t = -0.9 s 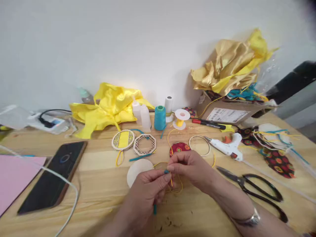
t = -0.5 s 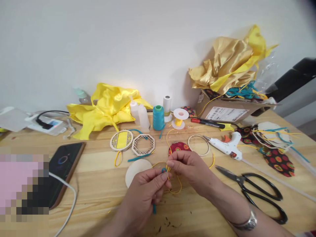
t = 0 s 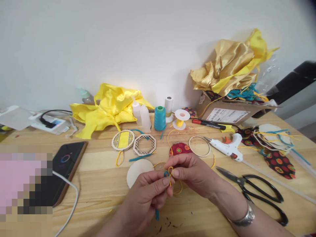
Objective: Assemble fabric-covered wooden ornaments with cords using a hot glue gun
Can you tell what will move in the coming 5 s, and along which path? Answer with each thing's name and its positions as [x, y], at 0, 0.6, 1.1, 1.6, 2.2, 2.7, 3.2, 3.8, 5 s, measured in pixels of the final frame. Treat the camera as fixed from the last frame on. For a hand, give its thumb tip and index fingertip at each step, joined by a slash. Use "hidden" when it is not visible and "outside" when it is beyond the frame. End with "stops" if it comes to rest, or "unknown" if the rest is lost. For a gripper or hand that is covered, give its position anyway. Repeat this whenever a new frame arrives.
short teal cord: [166, 174] [166, 173] [161, 165] [162, 168] [155, 164] [158, 163] [161, 166] [164, 168] hidden
left hand: [172, 178]/[172, 187] [171, 175]/[175, 184] [166, 169]/[168, 167] [168, 171]/[171, 177] [160, 165]/[161, 170] [162, 168]/[163, 175] [164, 172]/[170, 169] [164, 172]/[169, 182] [170, 177]/[176, 182]
right hand: [172, 173]/[166, 169] [176, 166]/[178, 168] [173, 162]/[176, 161] [165, 177]/[172, 167] [167, 174]/[165, 176] [170, 170]/[170, 176] [168, 173]/[170, 178] [167, 168]/[176, 179] [170, 169]/[169, 171]

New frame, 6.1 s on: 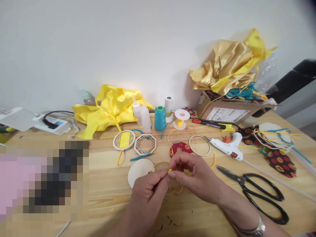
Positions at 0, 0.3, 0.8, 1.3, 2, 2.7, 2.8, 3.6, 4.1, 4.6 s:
left hand: [171, 176]/[178, 181] [170, 176]/[178, 176] [169, 171]/[173, 169] [169, 171]/[174, 169] [167, 177]/[176, 173] [170, 174]/[176, 170] [170, 172]/[175, 169] [165, 167]/[169, 169] [168, 170]/[172, 170] [170, 175]/[176, 171]
right hand: [169, 173]/[171, 173] [170, 169]/[173, 173] [170, 172]/[170, 173] [170, 169]/[170, 174] [171, 174]/[171, 176] [175, 174]/[174, 177] [175, 174]/[173, 177] [171, 172]/[172, 173] [174, 170]/[171, 175] [174, 166]/[173, 173]

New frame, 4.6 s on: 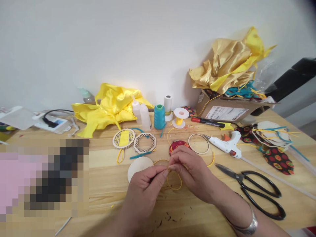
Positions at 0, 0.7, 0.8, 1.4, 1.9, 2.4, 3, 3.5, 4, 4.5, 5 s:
short teal cord: hidden hidden hidden hidden hidden [155, 176] [168, 170] [167, 170] [168, 170] hidden hidden
left hand: [169, 171]/[175, 168] [168, 171]/[172, 172] [168, 171]/[173, 172] [168, 173]/[174, 173] [169, 173]/[174, 171] [167, 171]/[168, 171] [168, 171]/[172, 179] [166, 169]/[172, 174] [168, 171]/[174, 171] [168, 169]/[173, 166] [169, 168]/[174, 163]
right hand: [173, 163]/[172, 169] [170, 165]/[170, 168] [170, 167]/[170, 170] [172, 167]/[169, 172] [174, 165]/[172, 171] [174, 165]/[174, 171] [175, 157]/[176, 162] [169, 165]/[170, 165] [170, 162]/[174, 170] stops

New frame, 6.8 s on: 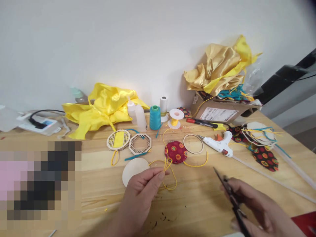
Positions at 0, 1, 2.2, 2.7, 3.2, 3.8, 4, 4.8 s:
short teal cord: hidden hidden [146, 196] [163, 168] [209, 122] [176, 196] [173, 193] hidden
black scissors: [231, 195] [196, 190] [239, 166] stops
left hand: [163, 172]/[169, 173] [173, 183]/[177, 200] [149, 161]/[154, 166] [161, 167]/[166, 174] [171, 196]/[179, 220] [178, 197]/[184, 193] [179, 196]/[181, 197] [160, 167]/[162, 170]
right hand: [226, 215]/[225, 207] [202, 210]/[204, 219] [165, 155]/[163, 162] [160, 160]/[164, 164] [221, 118]/[221, 123] [177, 192]/[178, 200] [174, 190]/[175, 196] [183, 138]/[185, 147]

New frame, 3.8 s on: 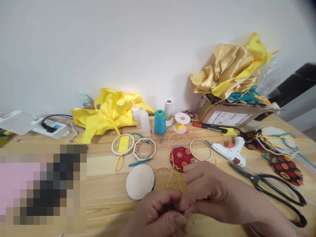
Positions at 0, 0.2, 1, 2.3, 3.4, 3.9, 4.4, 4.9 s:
short teal cord: [183, 212] [180, 209] hidden [105, 167] stops
long thin yellow cord: [173, 171] [173, 171] [173, 171] [173, 138] hidden [194, 128] stops
white spool of yellow cord: [181, 123] [181, 123] [181, 123] [181, 123] [174, 113] [177, 116] stops
left hand: [186, 216]/[192, 209] [187, 215]/[189, 214] [165, 177]/[167, 181] [148, 175]/[156, 163] [155, 181]/[164, 166] [151, 173]/[155, 157] [152, 171]/[154, 153] [153, 171]/[156, 154]
right hand: [184, 208]/[185, 218] [181, 207]/[182, 214] [190, 146]/[192, 156] [179, 142]/[177, 149] [174, 119]/[174, 106] [186, 148]/[183, 142] [186, 173]/[179, 143] [184, 169]/[178, 142]

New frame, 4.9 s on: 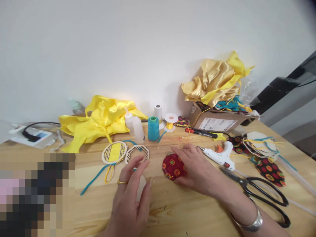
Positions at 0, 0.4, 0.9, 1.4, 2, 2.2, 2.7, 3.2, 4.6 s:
round red patterned fabric ornament: [174, 167] [168, 172] [160, 183] [164, 193] [166, 183] [167, 179] [167, 180] [166, 181] [167, 178]
left hand: [146, 181]/[149, 162] [148, 175]/[145, 158] [156, 180]/[154, 165] [161, 183]/[160, 172] [152, 172]/[161, 171] [161, 181]/[164, 179] [155, 174]/[161, 181] [161, 183]/[164, 176] [160, 185]/[152, 154]
right hand: [177, 177]/[171, 150] [172, 185]/[168, 150] [171, 167]/[169, 148] [164, 174]/[165, 181] [170, 165]/[173, 172] [170, 162]/[173, 168] [169, 163]/[173, 170] [169, 162]/[173, 172] [172, 162]/[173, 169]

